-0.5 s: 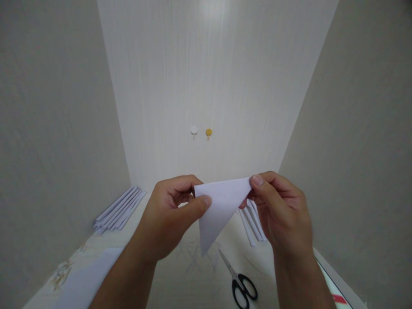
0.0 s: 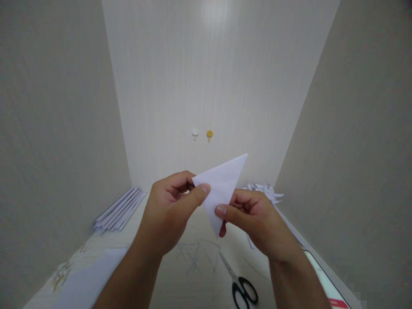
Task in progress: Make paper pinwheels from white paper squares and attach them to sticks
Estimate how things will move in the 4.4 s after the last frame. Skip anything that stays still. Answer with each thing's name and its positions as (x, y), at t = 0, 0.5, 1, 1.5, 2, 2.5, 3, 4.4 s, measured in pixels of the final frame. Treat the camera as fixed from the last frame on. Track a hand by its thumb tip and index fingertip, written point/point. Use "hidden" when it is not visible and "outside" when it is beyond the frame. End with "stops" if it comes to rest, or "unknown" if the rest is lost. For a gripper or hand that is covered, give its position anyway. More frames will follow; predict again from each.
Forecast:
folded white paper: (220, 186) (213, 175) (218, 182) (220, 189) (220, 200) (219, 196) (222, 185) outside
left hand: (208, 186)/(205, 197) (203, 179)/(198, 195) (208, 184)/(203, 196) (211, 185)/(210, 197) (211, 189)/(208, 200) (208, 182)/(207, 193) (223, 209)/(219, 212) outside
right hand: (214, 209)/(213, 218) (212, 207)/(213, 221) (219, 195)/(216, 208) (228, 189)/(225, 199) (243, 180)/(242, 193) (235, 184)/(233, 194) (233, 187)/(235, 200) outside

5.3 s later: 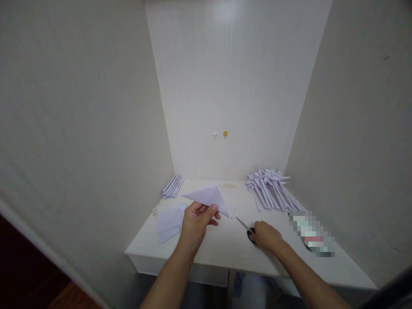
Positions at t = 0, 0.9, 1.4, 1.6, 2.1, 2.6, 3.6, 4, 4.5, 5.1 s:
folded white paper: (210, 197) (210, 162) (210, 157) (215, 158) (214, 159) (206, 156) stops
black-handled scissors: (248, 229) (243, 199) (239, 167) (239, 166) (237, 167) (232, 178) stops
left hand: (219, 206)/(216, 207) (221, 166)/(218, 169) (218, 159)/(217, 163) (222, 162)/(221, 165) (225, 166)/(224, 172) (219, 161)/(218, 169) (221, 162)/(220, 166) (216, 157)/(218, 166) stops
right hand: (249, 233)/(251, 228) (240, 201)/(239, 211) (223, 168)/(230, 169) (225, 167)/(233, 166) (223, 169)/(234, 168) (223, 185)/(232, 181) stops

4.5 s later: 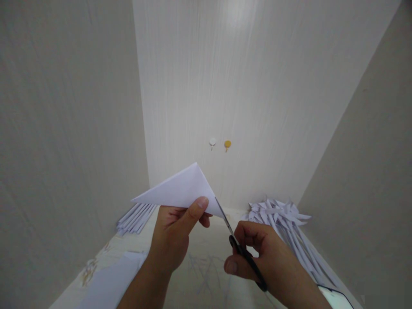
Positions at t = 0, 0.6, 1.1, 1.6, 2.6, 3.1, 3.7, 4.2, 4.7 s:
folded white paper: (184, 189) (186, 190) (194, 194) (196, 191) (202, 196) (206, 198) (207, 200) (210, 220) outside
black-handled scissors: (236, 240) (236, 240) (235, 236) (237, 236) (237, 233) (237, 233) (237, 230) (239, 237) outside
left hand: (206, 196)/(208, 214) (209, 199)/(209, 215) (213, 204)/(210, 220) (207, 199)/(207, 217) (217, 205)/(213, 223) (218, 209)/(214, 225) (220, 212)/(216, 230) (223, 233)/(214, 257) outside
right hand: (215, 266)/(239, 258) (216, 267)/(241, 256) (213, 263)/(239, 253) (214, 260)/(240, 255) (210, 251)/(237, 249) (210, 249)/(232, 244) (209, 241)/(234, 240) (217, 240)/(238, 253) outside

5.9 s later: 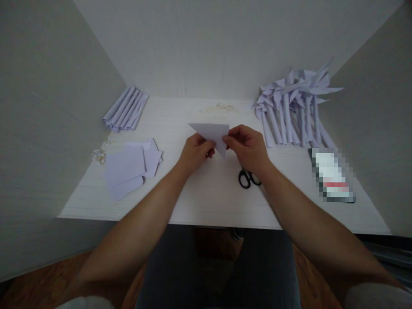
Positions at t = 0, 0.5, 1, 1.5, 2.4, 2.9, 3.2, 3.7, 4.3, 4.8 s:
folded white paper: (214, 134) (214, 144) (216, 198) (198, 226) outside hidden hidden outside outside outside
left hand: (214, 141)/(213, 145) (197, 131)/(200, 143) (196, 194)/(194, 185) (189, 228)/(175, 202) (186, 270)/(190, 255) unknown
right hand: (223, 136)/(226, 140) (220, 150)/(222, 145) (219, 201)/(221, 191) (227, 290)/(224, 216) unknown

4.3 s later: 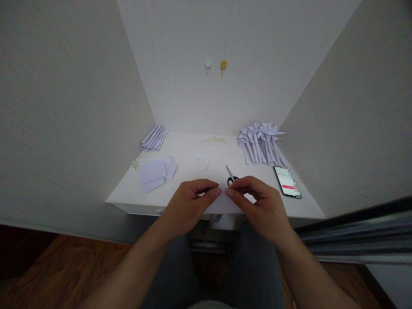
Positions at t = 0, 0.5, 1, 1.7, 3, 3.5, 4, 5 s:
folded white paper: (223, 203) (223, 203) (226, 204) (226, 194) (226, 179) (217, 159) (215, 150) (214, 152)
left hand: (222, 190)/(227, 194) (222, 192)/(227, 195) (223, 197)/(220, 207) (220, 198)/(217, 203) (219, 194)/(217, 195) (217, 163)/(216, 172) (214, 150)/(212, 161) (217, 156)/(215, 161)
right hand: (227, 190)/(228, 192) (226, 189)/(227, 189) (227, 189)/(228, 192) (233, 184)/(234, 182) (246, 174)/(245, 182) (230, 170)/(230, 178) (221, 162)/(223, 170) (239, 183)/(242, 183)

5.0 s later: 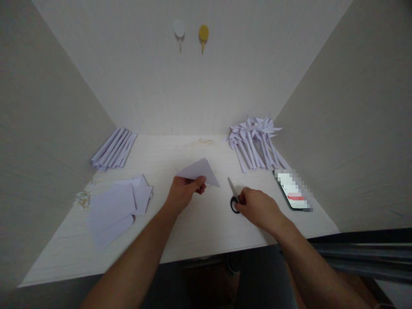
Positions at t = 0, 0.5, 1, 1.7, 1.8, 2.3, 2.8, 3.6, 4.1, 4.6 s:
folded white paper: (202, 170) (199, 169) (196, 170) (198, 171) (198, 171) (201, 173) (202, 172) (220, 197) (225, 223) (224, 235)
black-handled scissors: (236, 197) (248, 198) (229, 203) (228, 203) (228, 202) (226, 200) (233, 195) (249, 225) stops
left hand: (208, 177)/(204, 183) (205, 177)/(203, 178) (204, 177)/(201, 180) (206, 178)/(203, 182) (206, 178)/(203, 182) (208, 181)/(204, 185) (209, 181)/(206, 184) (228, 216)/(229, 213) (205, 212)/(220, 215) (228, 245)/(218, 222)
right hand: (238, 205)/(243, 206) (247, 209)/(249, 209) (222, 213)/(230, 218) (220, 213)/(232, 217) (219, 213)/(233, 217) (217, 209)/(229, 214) (223, 201)/(236, 206) (236, 213)/(233, 196) (247, 250)/(234, 250) (239, 258)/(240, 246)

